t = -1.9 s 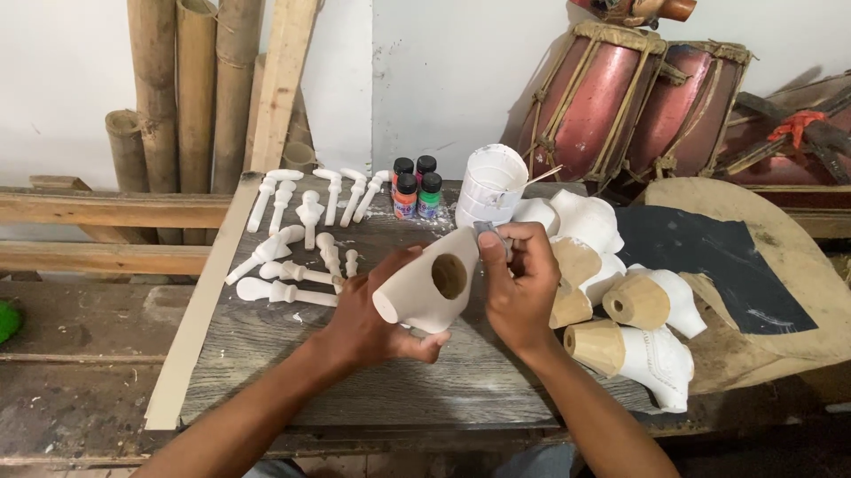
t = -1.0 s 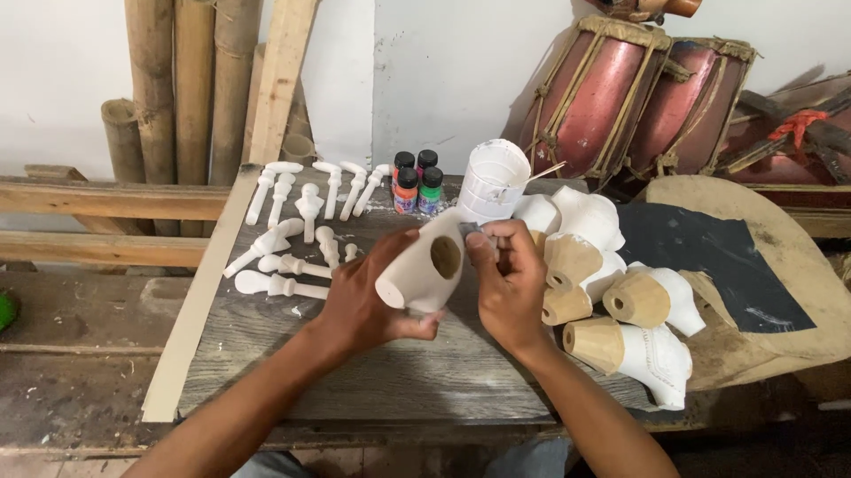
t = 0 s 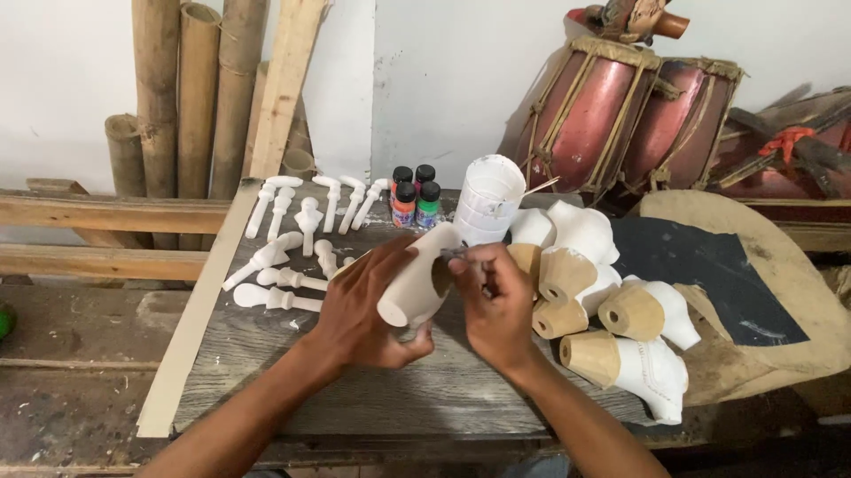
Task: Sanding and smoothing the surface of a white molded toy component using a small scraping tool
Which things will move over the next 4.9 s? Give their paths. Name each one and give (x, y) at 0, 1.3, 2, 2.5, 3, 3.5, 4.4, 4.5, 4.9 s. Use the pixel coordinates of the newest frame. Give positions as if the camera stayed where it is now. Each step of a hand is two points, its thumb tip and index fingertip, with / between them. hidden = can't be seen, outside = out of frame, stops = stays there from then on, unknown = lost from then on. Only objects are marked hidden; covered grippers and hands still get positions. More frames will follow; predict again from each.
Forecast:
small folded gray sandpaper piece: (455, 255) (470, 241) (457, 256) (473, 245) (474, 243) (466, 250) (440, 271) (451, 259) (435, 269)
left hand: (441, 323)/(416, 251) (436, 351)/(449, 283) (436, 338)/(420, 261) (425, 339)/(397, 250) (427, 313)/(399, 252) (398, 288)/(398, 282) (393, 244)/(401, 264) (388, 250)/(405, 272) (387, 242)/(409, 230)
right hand: (455, 260)/(456, 263) (472, 244)/(475, 251) (459, 261)/(467, 276) (480, 249)/(480, 260) (482, 248)/(481, 257) (472, 257)/(475, 263) (447, 270)/(453, 278) (448, 262)/(454, 267) (439, 272)/(446, 275)

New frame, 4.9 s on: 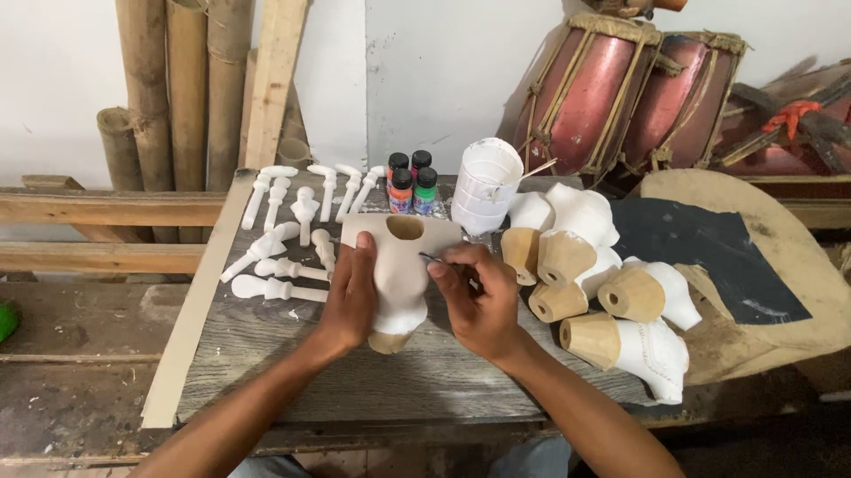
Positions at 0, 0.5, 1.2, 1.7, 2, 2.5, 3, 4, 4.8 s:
small folded gray sandpaper piece: (431, 259) (453, 233) (441, 243) (452, 235) (450, 235) (450, 236) (436, 245) (444, 250) (425, 264)
left hand: (381, 232)/(404, 220) (437, 266)/(402, 261) (405, 221)/(407, 239) (384, 235)/(388, 256) (394, 240)/(387, 254) (381, 250)/(377, 262) (393, 238)/(391, 252) (432, 266)/(414, 238) (390, 230)/(386, 233)
right hand: (434, 261)/(442, 264) (459, 238)/(469, 244) (443, 251)/(453, 256) (454, 243)/(464, 249) (453, 241)/(463, 250) (453, 244)/(461, 250) (441, 253)/(452, 257) (447, 259)/(462, 265) (431, 276)/(445, 276)

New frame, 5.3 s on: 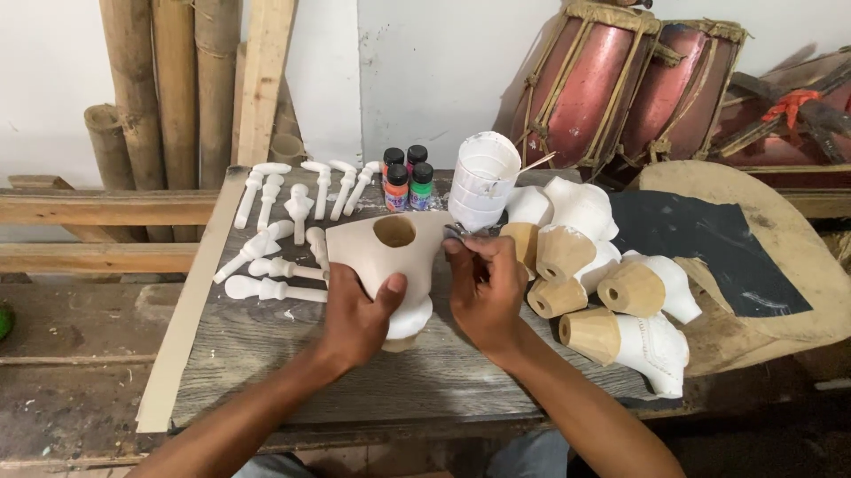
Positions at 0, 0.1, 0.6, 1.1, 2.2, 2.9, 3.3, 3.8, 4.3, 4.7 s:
small folded gray sandpaper piece: (451, 234) (456, 229) (417, 263) (444, 233) (418, 265) (438, 255) (415, 261) (426, 261) (421, 266) (421, 248)
left hand: (420, 265)/(401, 255) (414, 266)/(398, 255) (383, 224)/(386, 244) (377, 244)/(376, 251) (366, 236)/(378, 242) (418, 264)/(406, 255) (377, 229)/(386, 247) (436, 275)/(393, 251) (452, 297)/(394, 266) (400, 226)/(373, 229)
right hand: (454, 243)/(467, 249) (460, 235)/(470, 243) (423, 272)/(436, 275) (447, 239)/(460, 247) (422, 274)/(440, 276) (440, 261)/(454, 264) (422, 273)/(436, 276) (436, 260)/(444, 263) (435, 264)/(439, 265) (420, 256)/(434, 249)

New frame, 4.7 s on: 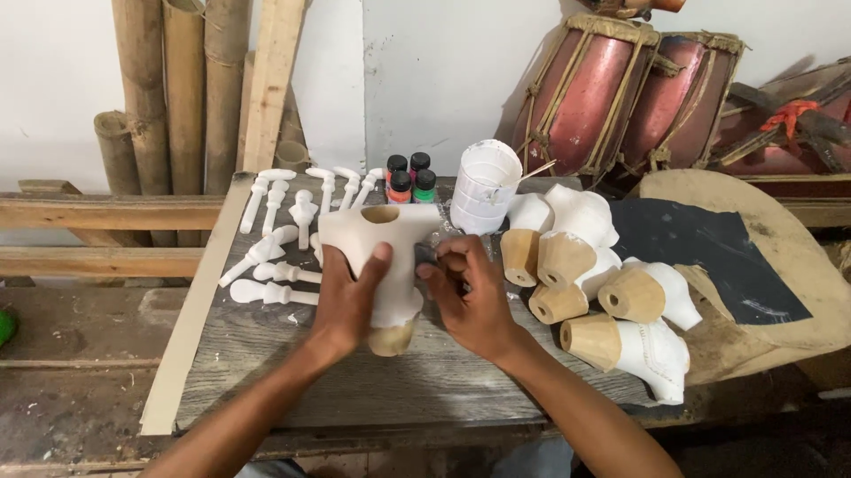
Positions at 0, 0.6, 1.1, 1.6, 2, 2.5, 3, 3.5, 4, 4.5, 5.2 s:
white-painted wooden puppet torso: (388, 266) (373, 250) (399, 256) (409, 264) (399, 266) (414, 276) (424, 271) (408, 275) (423, 285) (409, 273) (414, 273)
small folded gray sandpaper piece: (424, 255) (405, 276) (452, 264) (454, 255) (436, 265) (460, 255) (468, 245) (451, 264) (459, 260) (442, 274) (455, 259)
left hand: (404, 232)/(378, 236) (379, 230)/(385, 248) (430, 289)/(385, 201) (428, 299)/(399, 207) (391, 239)/(414, 249) (441, 276)/(428, 245) (438, 315)/(392, 225) (429, 308)/(360, 209) (438, 324)/(402, 229) (421, 307)/(368, 220) (427, 308)/(374, 221)
right hand: (423, 263)/(437, 256) (410, 283)/(420, 286) (461, 267)/(452, 275) (460, 256)/(461, 277) (436, 267)/(454, 295) (467, 256)/(466, 289) (471, 246)/(471, 284) (454, 264)/(464, 296) (463, 257)/(472, 292) (437, 279)/(452, 309) (463, 261)/(463, 291)

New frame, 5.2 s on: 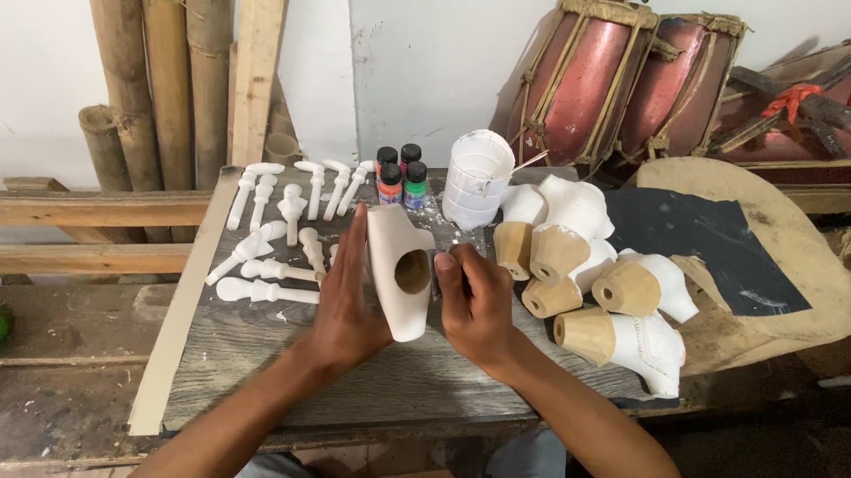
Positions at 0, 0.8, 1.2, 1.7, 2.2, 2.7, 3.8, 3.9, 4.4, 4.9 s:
white-painted wooden puppet torso: (400, 268) (404, 264) (393, 256) (389, 258) (391, 254) (391, 252) (366, 247) (363, 243) (368, 259) (386, 263)
small folded gray sandpaper piece: (441, 254) (428, 269) (409, 286) (433, 256) (409, 289) (418, 277) (450, 244) (445, 244) (413, 255) (426, 246)
left hand: (415, 304)/(356, 215) (375, 293)/(392, 216) (395, 282)/(357, 204) (410, 295)/(340, 202) (400, 287)/(352, 203) (401, 283)/(357, 198) (397, 285)/(345, 190) (367, 269)/(362, 220) (324, 213)/(379, 218) (386, 247)/(390, 232)
right hand: (449, 256)/(449, 287) (412, 281)/(429, 305) (406, 289)/(428, 316) (436, 258)/(449, 293) (405, 295)/(423, 318) (421, 276)/(435, 304) (449, 246)/(461, 266) (444, 249)/(451, 265) (409, 261)/(425, 270) (427, 250)/(433, 261)

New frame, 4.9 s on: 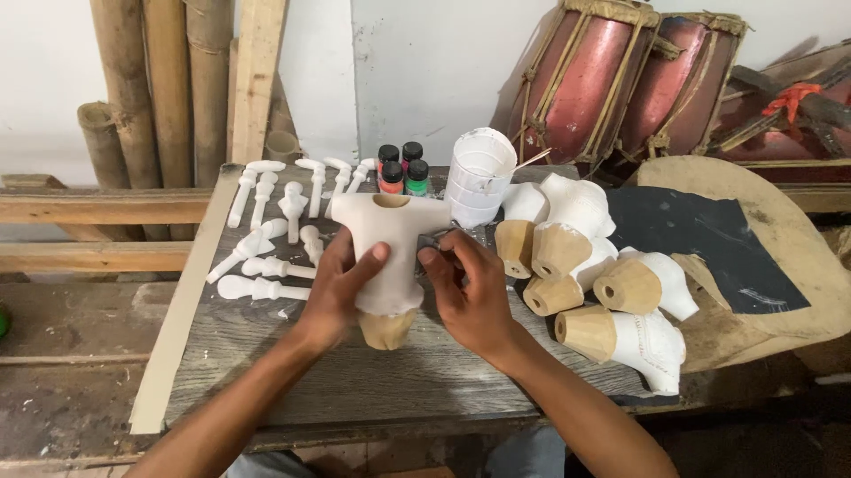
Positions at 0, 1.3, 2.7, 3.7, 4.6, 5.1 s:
small folded gray sandpaper piece: (428, 243) (415, 254) (425, 236) (413, 242) (416, 248) (423, 251)
left hand: (389, 244)/(392, 229) (330, 225)/(369, 233) (358, 205)/(401, 222) (358, 198)/(407, 226) (365, 199)/(395, 207) (370, 217)/(400, 214)
right hand: (430, 247)/(436, 258) (414, 262)/(428, 284) (435, 243)/(433, 243) (422, 254)/(421, 247) (427, 257)/(432, 255) (434, 251)/(446, 268)

